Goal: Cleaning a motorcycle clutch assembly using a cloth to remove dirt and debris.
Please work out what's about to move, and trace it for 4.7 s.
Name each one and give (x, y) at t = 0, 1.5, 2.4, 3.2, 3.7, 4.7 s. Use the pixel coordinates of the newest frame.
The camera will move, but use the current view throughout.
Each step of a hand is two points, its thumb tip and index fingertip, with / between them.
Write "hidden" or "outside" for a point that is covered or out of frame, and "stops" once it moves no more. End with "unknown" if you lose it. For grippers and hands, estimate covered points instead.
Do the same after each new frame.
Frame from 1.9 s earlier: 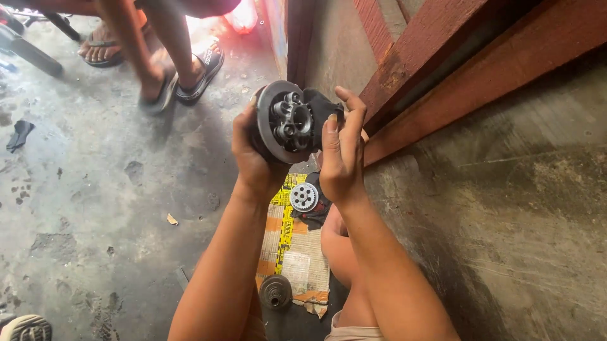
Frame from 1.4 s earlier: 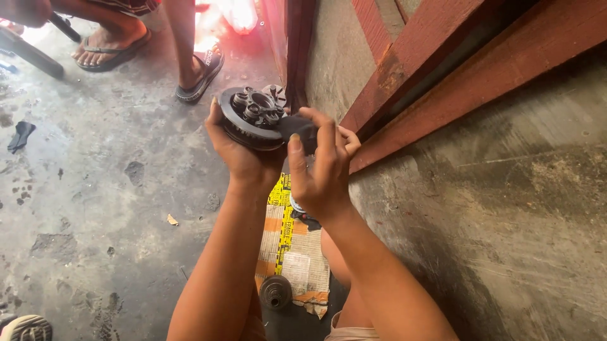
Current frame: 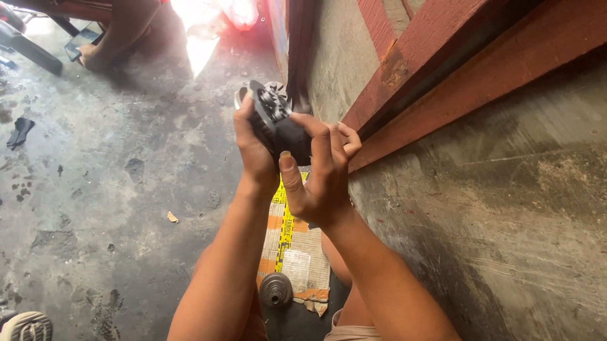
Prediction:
round metal clutch assembly: (266, 112) (269, 108) (264, 115) (263, 114) (261, 111) (251, 114)
black wiping cloth: (292, 142) (290, 127) (307, 127) (311, 117) (286, 144) (287, 129)
left hand: (244, 100)/(267, 91) (259, 97)/(278, 80) (213, 99)/(265, 89) (222, 95)/(258, 85) (228, 102)/(252, 90) (203, 106)/(253, 80)
right hand: (280, 154)/(288, 112) (277, 151)/(270, 117) (319, 130)/(300, 128) (311, 138)/(297, 132) (274, 169)/(272, 131) (290, 151)/(288, 117)

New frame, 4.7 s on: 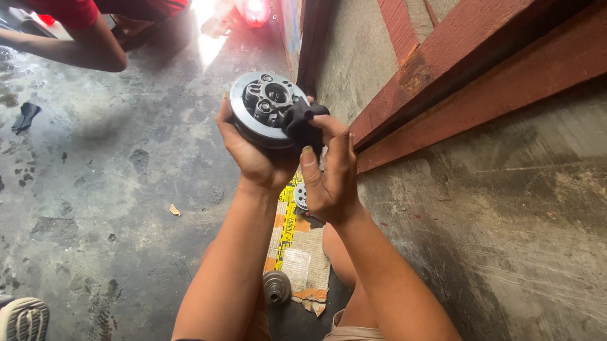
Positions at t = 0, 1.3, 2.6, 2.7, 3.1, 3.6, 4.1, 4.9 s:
round metal clutch assembly: (267, 109) (316, 130) (269, 111) (267, 111) (274, 112) (284, 112) (268, 109) (262, 107)
black wiping cloth: (303, 125) (341, 120) (316, 144) (313, 151) (338, 145) (330, 140) (328, 141) (314, 143)
left hand: (220, 98)/(270, 75) (299, 123)/(321, 110) (221, 87)/(270, 77) (218, 91)/(268, 82) (222, 91)/(277, 86) (233, 99)/(274, 81) (215, 96)/(262, 76) (206, 91)/(255, 71)
right hand: (306, 148)/(305, 114) (358, 124)/(367, 92) (309, 137)/(313, 119) (326, 134)/(324, 116) (335, 128)/(337, 118) (340, 116)/(353, 109) (349, 116)/(342, 134) (323, 126)/(321, 143)

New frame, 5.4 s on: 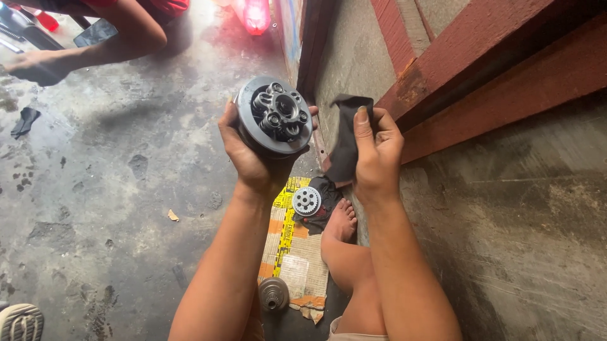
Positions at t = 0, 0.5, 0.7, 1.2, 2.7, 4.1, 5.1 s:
round metal clutch assembly: (274, 117) (279, 118) (274, 118) (268, 110) (304, 164) (316, 181) (311, 182)
black wiping cloth: (345, 137) (318, 117) (316, 111) (296, 138) (348, 122) (355, 148) (355, 153)
left hand: (229, 98)/(269, 84) (233, 105)/(268, 88) (229, 107)/(266, 86) (228, 104)/(273, 87) (281, 119)/(308, 129) (314, 142)/(323, 157) (302, 143)/(315, 159)
right hand: (362, 109)/(351, 126) (327, 136)/(312, 112) (318, 139)/(308, 113) (297, 164)/(283, 149) (348, 137)/(348, 120) (328, 159)/(340, 150) (335, 165)/(340, 155)

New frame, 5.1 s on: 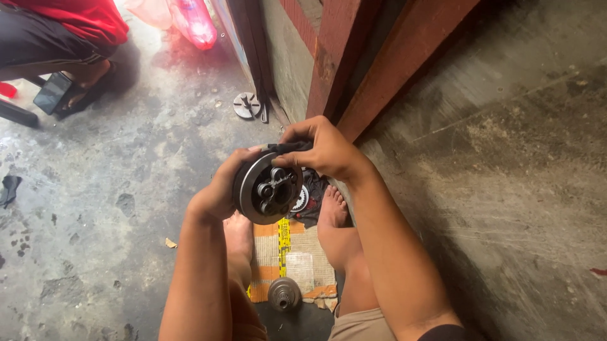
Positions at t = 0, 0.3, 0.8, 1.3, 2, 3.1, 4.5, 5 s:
round metal clutch assembly: (269, 187) (278, 191) (255, 150) (228, 129) (212, 134) (209, 130) (267, 170) (265, 168)
black wiping cloth: (292, 149) (288, 153) (284, 113) (227, 147) (224, 155) (202, 138) (256, 132) (277, 141)
left hand: (247, 152)/(267, 162) (263, 156)/(280, 166) (221, 126)/(245, 117) (198, 129)/(222, 115) (164, 134)/(210, 108) (182, 137)/(190, 97) (227, 142)/(257, 133) (225, 139)/(258, 137)
right hand: (275, 166)/(279, 155) (266, 177)/(283, 162) (290, 107)/(283, 117) (225, 159)/(229, 160) (229, 168)/(222, 160) (204, 198)/(197, 145) (294, 136)/(237, 136) (316, 117)/(255, 140)

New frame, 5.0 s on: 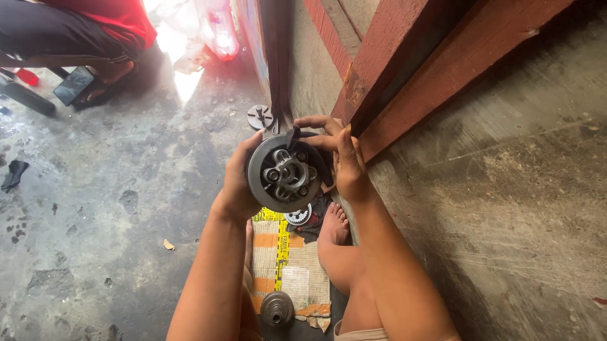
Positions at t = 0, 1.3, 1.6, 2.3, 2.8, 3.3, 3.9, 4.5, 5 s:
round metal clutch assembly: (285, 173) (270, 163) (227, 140) (242, 129) (274, 150) (251, 138) (266, 124) (259, 138) (263, 128)
black wiping cloth: (308, 149) (268, 131) (241, 143) (251, 145) (289, 145) (285, 138) (266, 136) (273, 136) (230, 152)
left hand: (251, 141)/(281, 143) (250, 133)/(278, 136) (196, 132)/(227, 119) (227, 134)/(248, 117) (267, 140)/(267, 114) (210, 135)/(245, 118) (254, 143)/(262, 112) (221, 132)/(254, 115) (228, 125)/(254, 122)
right hand: (349, 131)/(285, 145) (270, 170)/(251, 142) (247, 183)/(238, 164) (246, 178)/(238, 140) (307, 134)/(283, 140) (290, 144)/(284, 129) (265, 155)/(254, 134) (307, 134)/(295, 136) (248, 174)/(246, 159)

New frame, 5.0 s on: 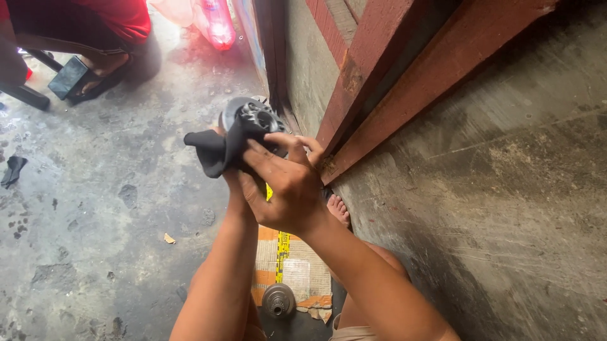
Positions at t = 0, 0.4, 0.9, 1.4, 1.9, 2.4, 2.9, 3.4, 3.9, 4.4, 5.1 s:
round metal clutch assembly: (254, 123) (274, 147) (234, 128) (262, 132) (256, 138) (232, 133) (248, 137) (257, 139) stops
black wiping cloth: (220, 150) (274, 109) (239, 123) (251, 109) (289, 107) (305, 140) (314, 155) (301, 131) (275, 137) (277, 145) (273, 150)
left hand: (216, 121)/(244, 117) (255, 128)/(284, 126) (188, 122)/(233, 98) (234, 129)/(262, 120) (211, 130)/(244, 117) (190, 131)/(231, 106) (194, 130)/(227, 119) (206, 124)/(238, 117) (217, 131)/(242, 124) (223, 132)/(249, 118) (236, 142)/(258, 116)
right hand: (240, 172)/(238, 156) (310, 119)/(302, 137) (268, 156)/(263, 160) (262, 154)/(245, 136) (297, 130)/(289, 127) (344, 119)/(328, 135) (348, 106)/(329, 128) (321, 119)/(315, 127) (294, 165)/(283, 143) (274, 152)/(270, 148) (269, 153)/(261, 152)

